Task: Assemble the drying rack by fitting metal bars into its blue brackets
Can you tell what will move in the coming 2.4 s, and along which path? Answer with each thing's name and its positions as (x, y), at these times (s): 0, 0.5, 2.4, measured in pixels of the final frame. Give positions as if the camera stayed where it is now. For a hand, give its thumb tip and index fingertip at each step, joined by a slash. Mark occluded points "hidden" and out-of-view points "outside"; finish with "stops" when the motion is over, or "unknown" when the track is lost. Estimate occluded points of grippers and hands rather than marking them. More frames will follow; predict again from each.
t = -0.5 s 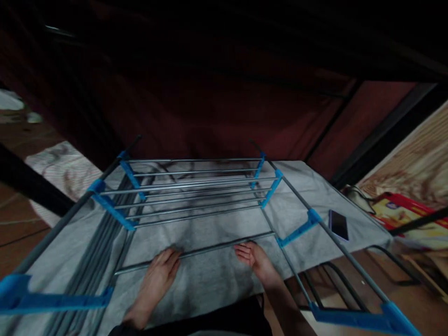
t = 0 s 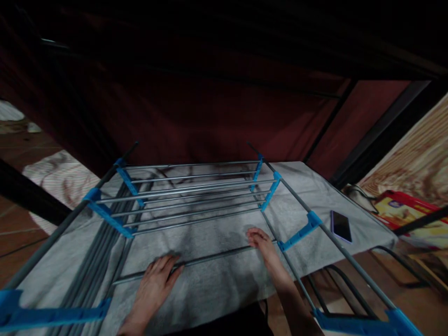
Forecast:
gray metal bar: (201, 260) (209, 252) (209, 252)
drying rack frame with blue brackets: (201, 211) (201, 211) (204, 202)
left hand: (178, 267)/(178, 260) (136, 234)/(124, 230) (136, 216)/(136, 210)
right hand: (252, 234)/(250, 233) (263, 211)/(266, 205) (259, 198)/(261, 201)

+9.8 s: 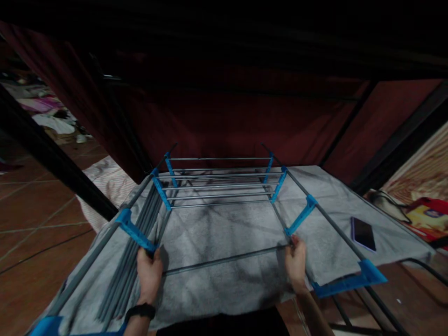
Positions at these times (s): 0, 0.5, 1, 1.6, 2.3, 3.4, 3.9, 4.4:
gray metal bar: (225, 259) (229, 252) (242, 254) (237, 255) (231, 254) (223, 257) (223, 261) (233, 255)
left hand: (159, 247)/(155, 247) (158, 257)/(150, 249) (173, 272)/(171, 258) (187, 261)/(198, 250) (185, 259)/(192, 249) (198, 269)/(205, 260) (193, 267)/(199, 265) (196, 269)/(206, 260)
right hand: (286, 242)/(288, 236) (261, 249)/(255, 249) (268, 256)/(263, 254) (265, 259)/(264, 255) (259, 259)/(260, 251) unknown

